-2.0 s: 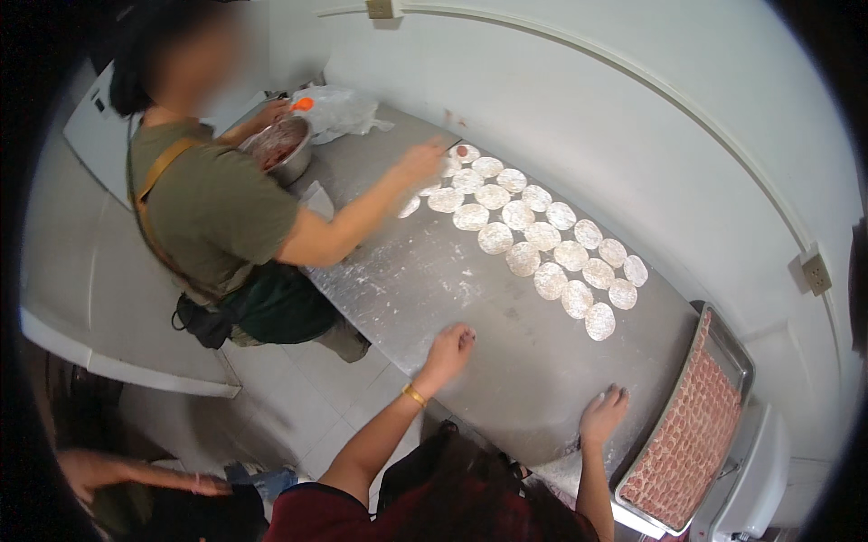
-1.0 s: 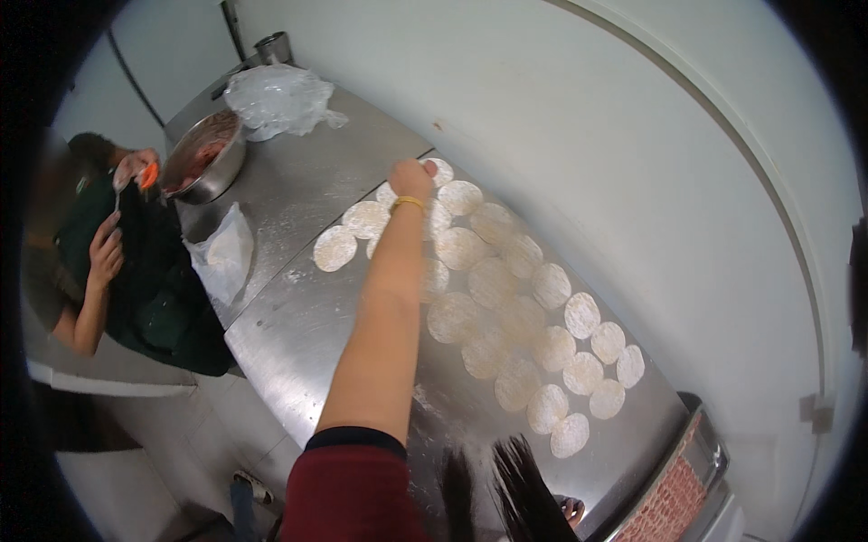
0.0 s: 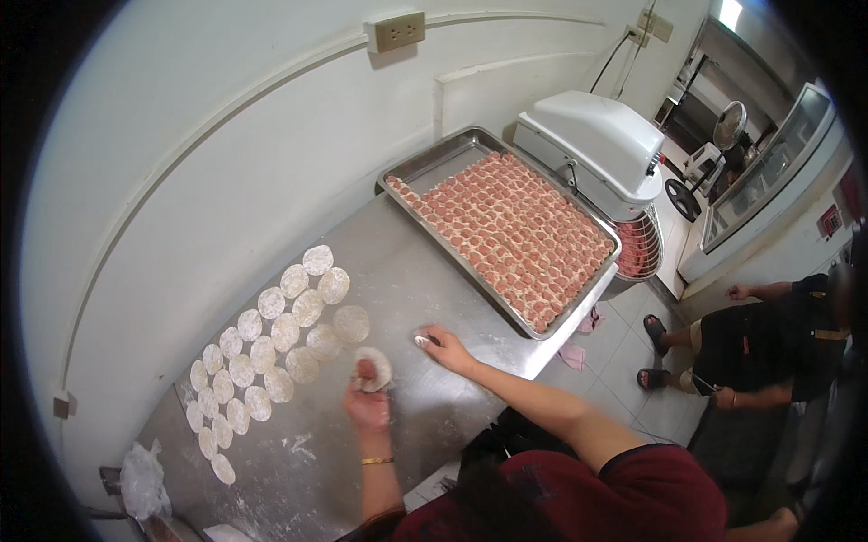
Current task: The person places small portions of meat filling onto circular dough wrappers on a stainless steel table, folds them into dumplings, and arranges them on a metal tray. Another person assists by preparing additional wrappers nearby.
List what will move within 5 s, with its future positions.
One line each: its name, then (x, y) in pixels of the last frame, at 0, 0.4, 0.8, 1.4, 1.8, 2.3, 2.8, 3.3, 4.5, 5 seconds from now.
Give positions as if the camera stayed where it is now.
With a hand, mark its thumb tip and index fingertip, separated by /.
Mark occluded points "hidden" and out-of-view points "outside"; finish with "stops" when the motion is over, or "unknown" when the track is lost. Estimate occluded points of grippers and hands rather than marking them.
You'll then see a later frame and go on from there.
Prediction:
round dough wrapper with meat filling (dumpling): (370, 369) (456, 374) (468, 378) (476, 375) (478, 378) (485, 383) (485, 381) (481, 383) (477, 380) (504, 308)
left hand: (351, 382)/(355, 362) (434, 378)/(432, 370) (455, 388)/(448, 376) (464, 383)/(458, 378) (471, 390)/(461, 381) (481, 393)/(469, 378) (481, 391)/(470, 383) (480, 388)/(468, 380) (473, 385)/(463, 374) (445, 401)/(438, 394)
right hand: (421, 346)/(417, 333) (469, 364)/(463, 365) (482, 374)/(473, 367) (481, 376)/(474, 366) (487, 378)/(475, 365) (494, 376)/(479, 370) (495, 375)/(480, 371) (490, 377)/(476, 372) (486, 374)/(469, 366) (504, 315)/(490, 300)

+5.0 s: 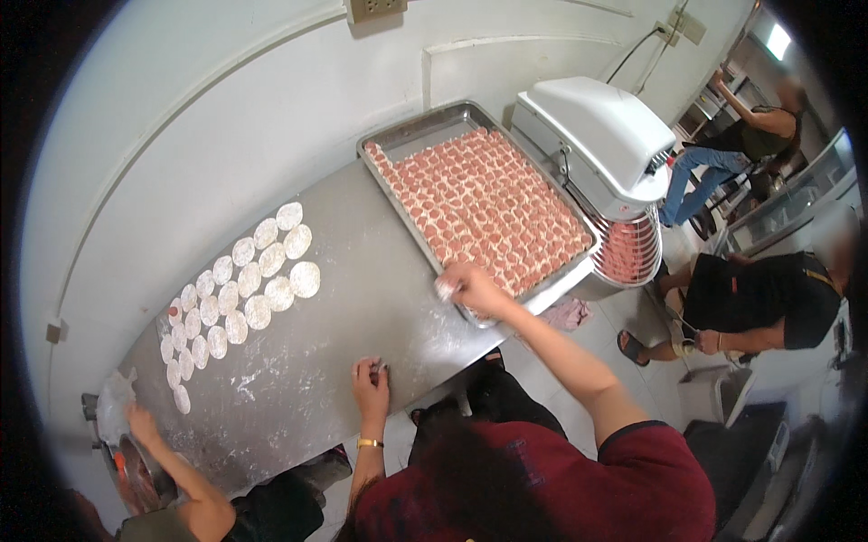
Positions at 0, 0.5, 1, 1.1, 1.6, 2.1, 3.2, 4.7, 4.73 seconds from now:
round dough wrapper with meat filling (dumpling): (446, 286) (490, 118) (471, 128) (469, 129) (472, 135) (476, 134) (470, 138) hidden hidden
left hand: (382, 370)/(377, 362) (411, 369)/(388, 365) (432, 372)/(394, 371) (431, 373)/(393, 373) unknown
right hand: (452, 293)/(439, 276) (494, 119)/(485, 112) (478, 127)/(468, 128) (476, 129)/(467, 130) (480, 136)/(472, 136) (480, 133)/(478, 132) (474, 137)/(469, 139) (407, 327)/(387, 323) (403, 336)/(383, 332)

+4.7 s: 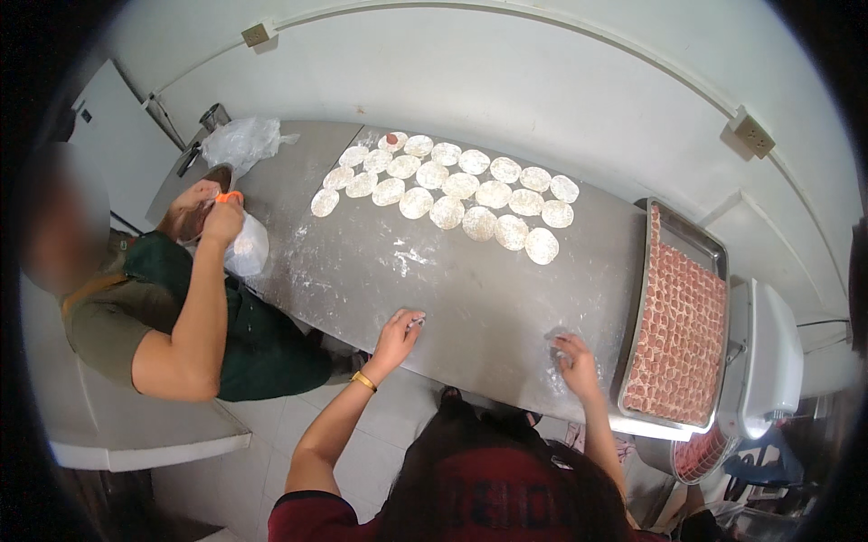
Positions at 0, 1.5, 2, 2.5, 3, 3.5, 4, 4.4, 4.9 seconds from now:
round dough wrapper with meat filling (dumpling): (392, 141) (392, 141) (382, 141) (368, 125) (395, 130) (391, 132) (387, 130) (471, 202) (571, 374)
round dough wrapper with meat filling (dumpling): (418, 145) (418, 145) (418, 145) (427, 154) (422, 153) (432, 142) (555, 234) (598, 305) (572, 323)
left hand: (417, 324)/(421, 316) (382, 151)/(374, 153) (372, 144)/(381, 144) (379, 136)/(371, 134) (404, 142)/(397, 137) (404, 144)/(394, 142) (396, 140)/(392, 137) (455, 205)/(465, 200) (552, 364)/(557, 353)
right hand: (563, 359)/(555, 342) (550, 353)/(551, 331) (452, 156)/(452, 146) (444, 152)/(446, 148) (435, 151)/(440, 150) (446, 133)/(439, 138) (575, 237)/(565, 232) (618, 312)/(609, 308) (577, 366)/(566, 360)

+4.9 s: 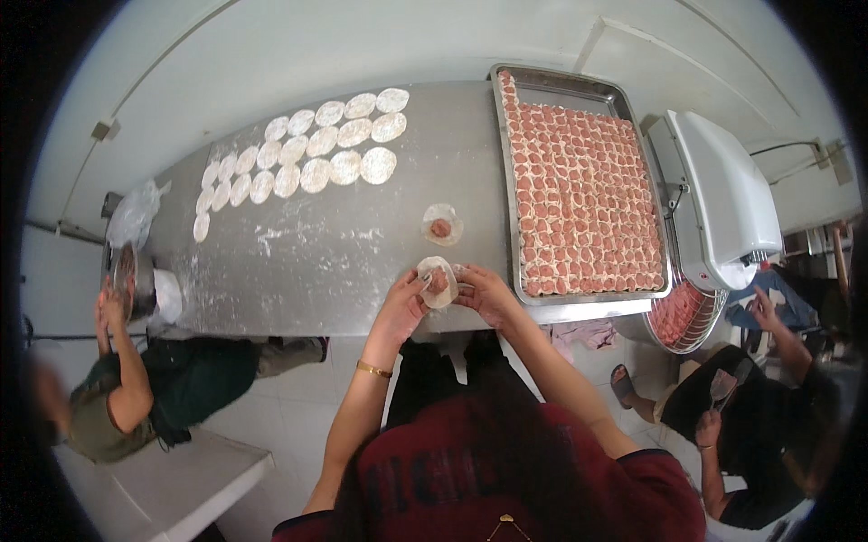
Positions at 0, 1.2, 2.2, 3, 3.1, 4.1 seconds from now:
round dough wrapper with meat filling (dumpling): (435, 282) (456, 282) (468, 304) (472, 302) (472, 303) (477, 294)
left hand: (421, 278)/(431, 264) (438, 289)/(437, 278) (462, 311)/(460, 295) (469, 308)/(462, 292) stops
right hand: (460, 269)/(449, 267) (462, 294)/(462, 279) (484, 310)/(474, 291) (491, 308)/(481, 290) (489, 308)/(480, 290) (486, 295)/(480, 281)

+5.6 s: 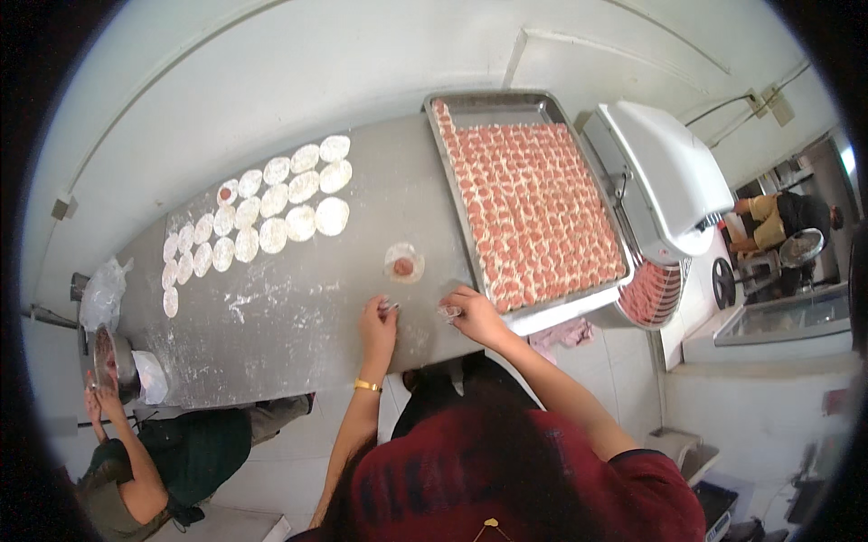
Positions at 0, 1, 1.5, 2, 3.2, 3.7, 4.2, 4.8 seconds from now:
round dough wrapper with meat filling (dumpling): (452, 312) (455, 127) stops
round dough wrapper with meat filling (dumpling): (403, 264) (403, 264) (403, 264) (399, 278) (395, 298) (401, 300) (418, 311) (422, 308)
left hand: (395, 310)/(387, 300) (398, 300)/(383, 302) (400, 300)/(390, 302) (390, 306)/(386, 307) (388, 311)/(384, 298) (398, 312)/(391, 303) (413, 317)/(406, 309) (426, 315)/(416, 306)
right hand: (457, 313)/(444, 297) (450, 134)/(446, 132) (453, 137)/(442, 133) (461, 119)/(452, 114) (413, 300)/(406, 287) (417, 303)/(411, 291) (431, 309)/(422, 295) (436, 304)/(425, 296)

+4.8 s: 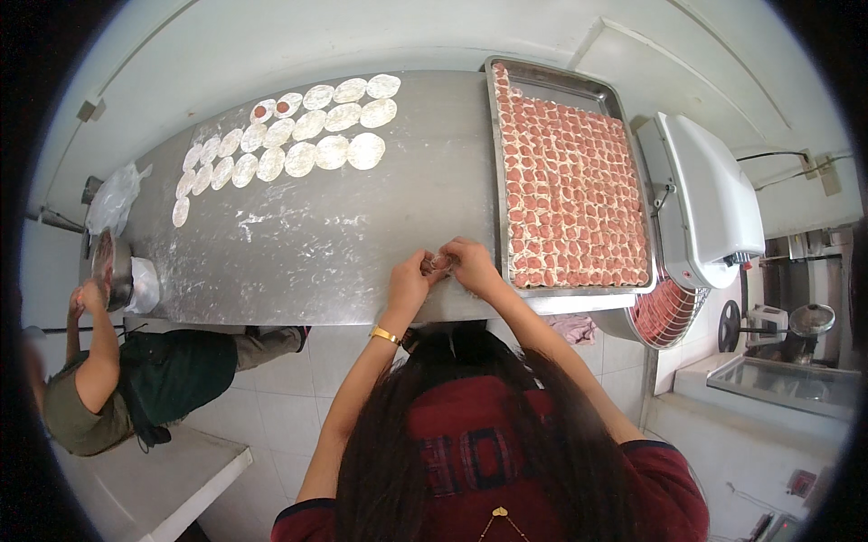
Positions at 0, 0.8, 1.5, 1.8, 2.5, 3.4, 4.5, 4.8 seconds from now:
round dough wrapper with meat filling (dumpling): (438, 263) (443, 260) (440, 269) (431, 275) (428, 279) (430, 280) (437, 266) (433, 267)
left hand: (440, 271)/(432, 260) (439, 271)/(433, 257) (445, 278)/(432, 259) (441, 285)/(428, 262) (440, 287)/(423, 265) (439, 290)/(422, 266) (437, 279)/(427, 254) (434, 276)/(426, 267)
right hand: (452, 263)/(443, 252) (454, 262)/(444, 253) (515, 159)/(511, 137) (530, 99)/(526, 87) (515, 98)/(505, 91) (518, 100)/(501, 93) (461, 244)/(443, 231) (447, 263)/(432, 255)

